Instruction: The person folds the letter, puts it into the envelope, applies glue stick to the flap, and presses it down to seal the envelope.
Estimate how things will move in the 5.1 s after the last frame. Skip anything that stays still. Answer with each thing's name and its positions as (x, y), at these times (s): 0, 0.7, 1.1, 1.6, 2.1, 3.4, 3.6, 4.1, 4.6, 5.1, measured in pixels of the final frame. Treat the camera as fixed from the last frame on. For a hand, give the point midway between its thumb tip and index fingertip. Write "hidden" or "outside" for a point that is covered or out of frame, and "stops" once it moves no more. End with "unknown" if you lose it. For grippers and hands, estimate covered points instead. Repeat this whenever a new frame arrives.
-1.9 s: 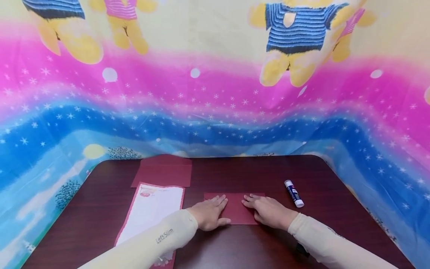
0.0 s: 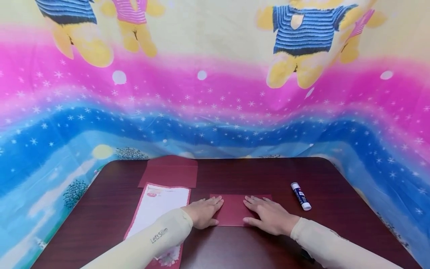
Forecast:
dark red envelope: (241, 210) (241, 210) (241, 210) (241, 210) (242, 211) (235, 189) (234, 185) (233, 179) stops
left hand: (223, 214) (224, 214) (224, 215) (224, 214) (227, 217) (224, 207) (224, 203) (222, 194) (222, 193) (214, 191)
right hand: (245, 212) (260, 212) (259, 213) (260, 212) (259, 215) (248, 207) (246, 203) (243, 195) (243, 194) (239, 197)

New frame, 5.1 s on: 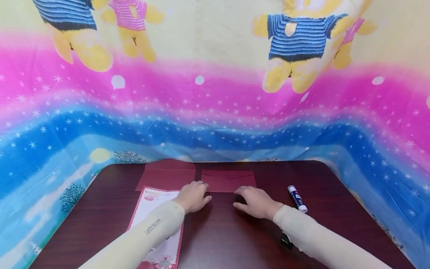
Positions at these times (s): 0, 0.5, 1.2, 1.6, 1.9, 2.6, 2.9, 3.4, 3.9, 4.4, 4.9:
white letter paper with pink border: (148, 211) (148, 211) (148, 211) (148, 211) (155, 227) (164, 230) (178, 224) (199, 216) (215, 208) (223, 205) (227, 211)
left hand: (211, 194) (193, 193) (163, 196) (146, 204) (142, 214) (154, 207) (165, 199) (181, 191) (199, 192) (203, 201) (204, 203)
right hand: (236, 200) (225, 213) (216, 232) (215, 236) (215, 237) (220, 229) (226, 219) (227, 211) (233, 209) (241, 205) (244, 204)

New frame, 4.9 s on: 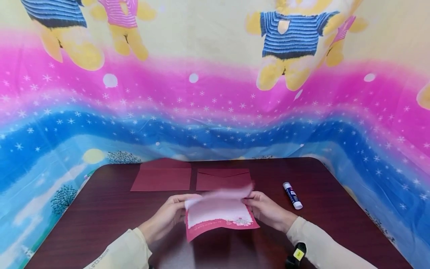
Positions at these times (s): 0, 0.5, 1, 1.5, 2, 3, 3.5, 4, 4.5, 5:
white letter paper with pink border: (220, 209) (224, 226) (232, 228) (227, 236) (215, 204) (217, 209) (221, 216) (225, 232) (218, 213) (219, 213)
left hand: (200, 202) (200, 210) (213, 215) (218, 218) (201, 198) (207, 204) (210, 211) (220, 224) (211, 212) (210, 212)
right hand: (240, 202) (241, 201) (236, 204) (230, 205) (241, 185) (233, 198) (234, 199) (226, 205) (227, 203) (226, 209)

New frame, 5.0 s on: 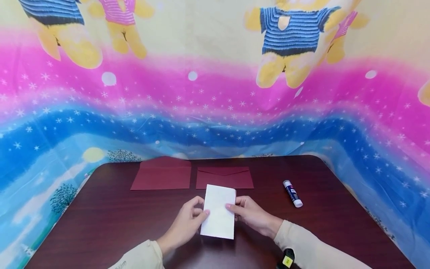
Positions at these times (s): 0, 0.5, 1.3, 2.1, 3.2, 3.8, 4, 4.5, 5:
dark red envelope: (163, 173) (163, 173) (163, 173) (161, 174) (150, 175) (158, 179) (169, 183) (195, 199) (201, 201)
white letter paper with pink border: (219, 211) (219, 211) (217, 212) (217, 212) (219, 212) (222, 208) (221, 207) (218, 202) (227, 198)
left hand: (210, 211) (187, 196) (143, 183) (136, 187) (132, 176) (144, 175) (156, 181) (184, 189) (187, 190)
right hand: (225, 207) (226, 206) (224, 206) (223, 207) (226, 206) (227, 200) (226, 198) (223, 191) (231, 187)

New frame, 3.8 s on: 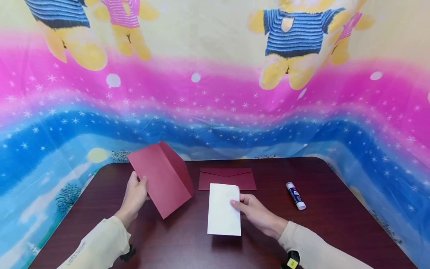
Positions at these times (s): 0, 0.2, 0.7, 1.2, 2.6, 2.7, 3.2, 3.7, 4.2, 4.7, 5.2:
dark red envelope: (161, 179) (172, 184) (197, 200) (203, 202) (206, 203) (206, 202) (210, 207) (211, 206) (213, 208) stops
white letter paper with pink border: (224, 209) (224, 208) (221, 203) (229, 199) (230, 198) (229, 198) (228, 200) (228, 201) stops
left hand: (147, 176) (159, 181) (187, 190) (190, 191) (194, 196) (195, 196) (199, 198) stops
right hand: (230, 202) (228, 199) (225, 192) (234, 189) (237, 190) (238, 190) (233, 192) (230, 194) (229, 198) stops

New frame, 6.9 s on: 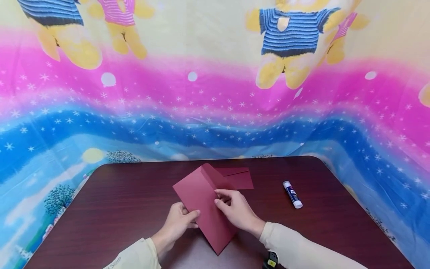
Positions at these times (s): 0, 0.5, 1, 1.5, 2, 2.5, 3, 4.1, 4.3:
dark red envelope: (208, 208) (201, 199) (198, 188) (199, 186) (206, 190) (207, 197) (213, 216) (219, 225) (219, 226)
left hand: (201, 211) (194, 205) (192, 199) (195, 197) (180, 187) (180, 201) (184, 221) (186, 230) (186, 230)
right hand: (216, 196) (213, 200) (234, 194) (230, 195) (232, 196) (238, 200) (246, 214) (251, 224) (251, 225)

